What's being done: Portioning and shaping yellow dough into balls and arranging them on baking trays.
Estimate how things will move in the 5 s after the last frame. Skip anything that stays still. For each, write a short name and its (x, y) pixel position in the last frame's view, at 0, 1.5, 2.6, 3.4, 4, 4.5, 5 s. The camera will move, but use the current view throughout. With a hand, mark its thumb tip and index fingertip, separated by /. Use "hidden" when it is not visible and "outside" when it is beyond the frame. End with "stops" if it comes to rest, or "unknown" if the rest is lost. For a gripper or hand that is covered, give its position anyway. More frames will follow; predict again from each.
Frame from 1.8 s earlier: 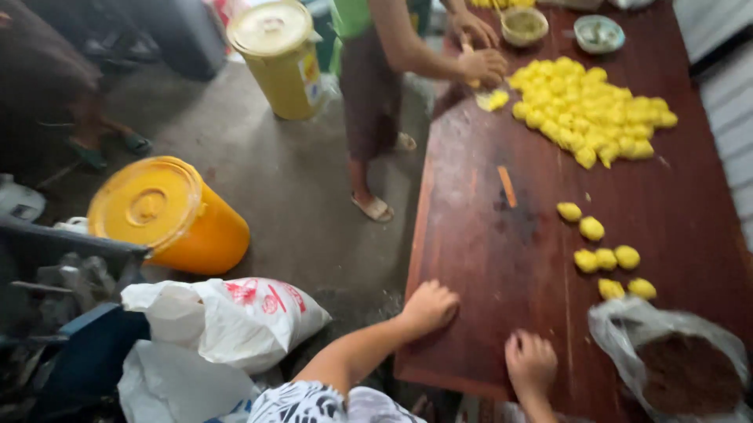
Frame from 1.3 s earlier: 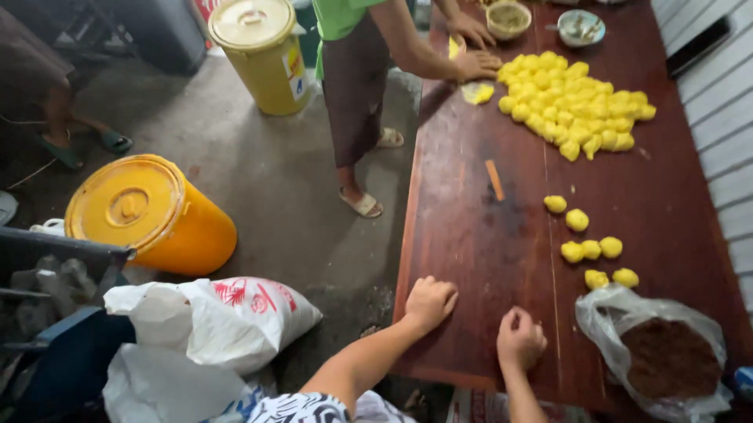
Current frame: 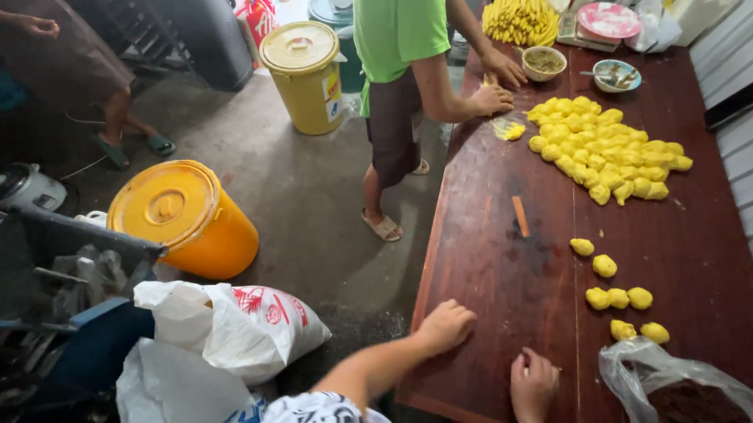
brown-streaked yellow dough ball: (526, 362) (509, 379) (520, 369) outside outside outside outside
brown-streaked yellow dough ball: hidden hidden hidden (450, 324) (490, 387) outside outside
left hand: (471, 333)/(474, 325) (456, 356)/(465, 344) (454, 338)/(463, 328) (439, 330)/(460, 329) (480, 384)/(493, 379) outside outside
right hand: (518, 358)/(524, 350) (505, 367)/(509, 359) (514, 376)/(521, 356) outside outside unknown

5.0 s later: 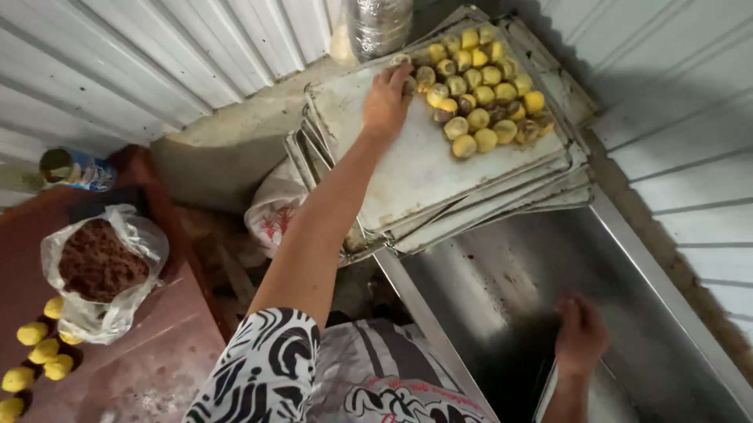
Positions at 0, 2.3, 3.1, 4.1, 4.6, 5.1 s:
yellow dough ball: (58, 367) (61, 345) hidden hidden hidden hidden
yellow dough ball: (9, 409) (59, 388) hidden hidden hidden hidden
left hand: (407, 99)/(411, 73) (70, 382)/(55, 390) outside outside outside outside
right hand: (572, 301)/(574, 295) (95, 349)/(75, 352) (166, 399)/(159, 391) unknown

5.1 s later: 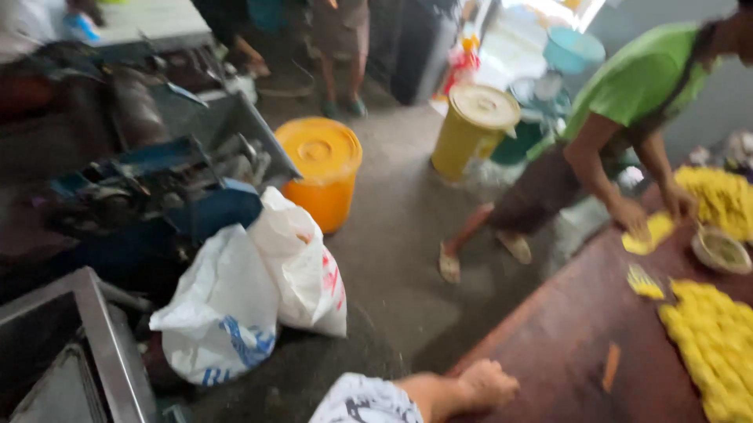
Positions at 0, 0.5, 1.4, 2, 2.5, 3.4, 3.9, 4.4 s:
left hand: (514, 399)/(511, 393) (492, 414)/(496, 414) (501, 414)/(506, 408) (481, 414)/(492, 410) (489, 413)/(500, 407) (498, 401)/(501, 396) (490, 408)/(497, 398) (481, 413)/(490, 397)

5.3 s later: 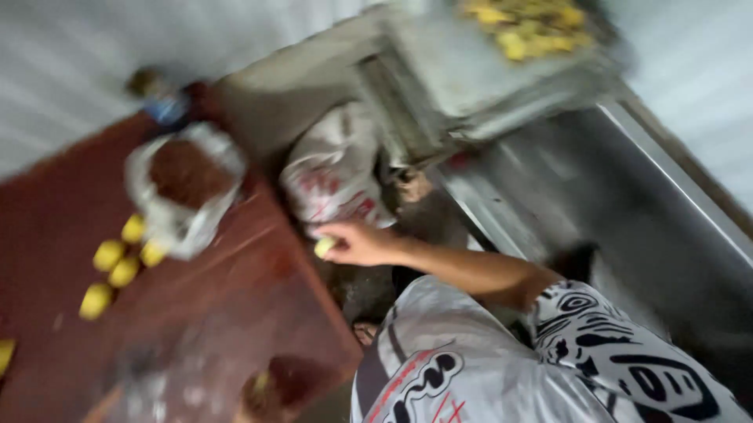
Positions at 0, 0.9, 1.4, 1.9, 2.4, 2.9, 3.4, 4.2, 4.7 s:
yellow dough ball: (326, 247) (479, 4) (479, 4) hidden hidden hidden hidden hidden hidden
yellow dough ball: (260, 385) (445, 68) (487, 26) hidden hidden hidden hidden hidden hidden
yellow dough ball: (124, 271) (124, 271) (124, 271) (124, 271) (124, 271) (140, 270) (205, 319) hidden hidden
yellow dough ball: (95, 301) (95, 301) (95, 301) (95, 301) (95, 301) (147, 348) (210, 404) hidden hidden
left hand: (273, 371)/(263, 362) (446, 79)/(440, 55) (481, 39)/outside (431, 81)/(413, 43) (222, 377)/(191, 388) (105, 290)/(91, 285) (212, 394)/(198, 398) (234, 357)/(229, 364) (255, 362)/(254, 369)
right hand: (329, 250)/(322, 232) (540, 13)/outside (616, 108)/(620, 101) (535, 71)/(537, 61) (207, 290)/(195, 286) (147, 274)/(128, 271) (207, 321)/(189, 325) (223, 317)/(218, 312) (234, 313)/(235, 307)

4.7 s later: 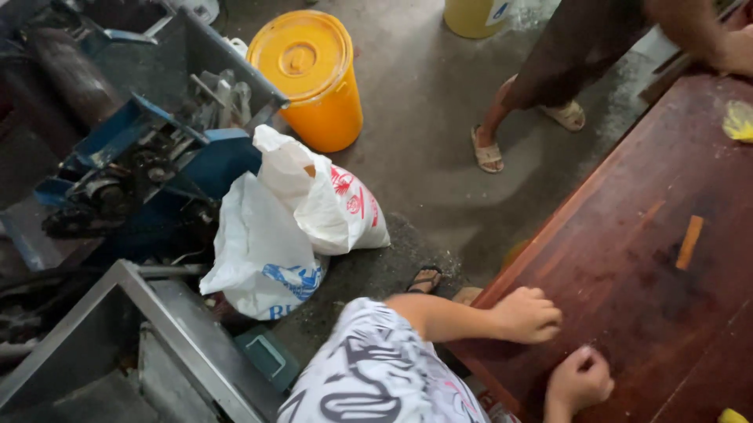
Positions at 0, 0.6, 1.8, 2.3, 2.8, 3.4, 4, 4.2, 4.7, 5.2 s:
left hand: (551, 329)/(548, 320) (542, 321)/(548, 315) (539, 334)/(545, 327) (530, 316)/(537, 310) (533, 310)/(538, 304) (542, 308)/(551, 305) (552, 312)/(566, 306) (534, 307)/(547, 300) (542, 307)/(553, 300) (550, 310)/(560, 304)
right hand: (586, 354)/(587, 358) (595, 375)/(595, 381) (574, 369)/(574, 371) (573, 374)/(576, 375) (577, 379)/(580, 381) (588, 377)/(592, 381) (593, 356)/(596, 359) (572, 372)/(576, 376) (583, 367)/(588, 372) (594, 355)/(600, 357)

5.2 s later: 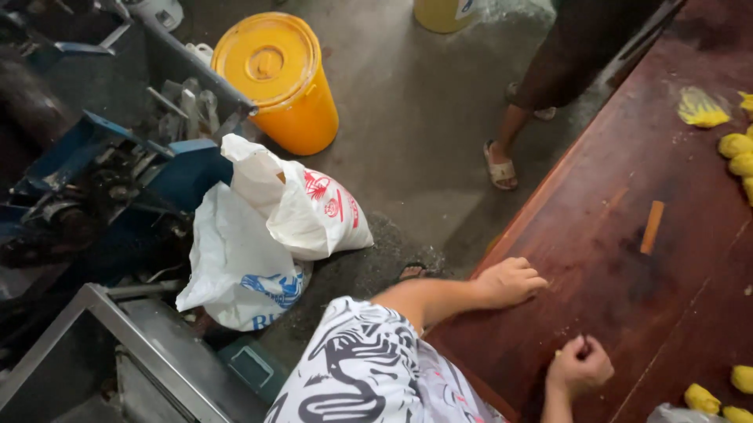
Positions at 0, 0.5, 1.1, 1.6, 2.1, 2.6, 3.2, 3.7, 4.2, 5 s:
yellow dough ball: hidden hidden (555, 368) (563, 368) (561, 371) outside outside outside outside hidden
yellow dough ball: hidden hidden hidden hidden hidden (507, 336) outside outside outside hidden
left hand: (529, 300)/(539, 293) (531, 301)/(539, 295) (521, 311)/(528, 306) (519, 311)/(534, 310) (518, 311)/(525, 312) (505, 343)/(522, 340) outside outside outside (448, 312)/(474, 306)
right hand: (574, 340)/(580, 342) (570, 331)/(575, 334) (553, 345)/(559, 346) (552, 362)/(572, 356) (549, 368)/(570, 366) outside outside outside outside outside

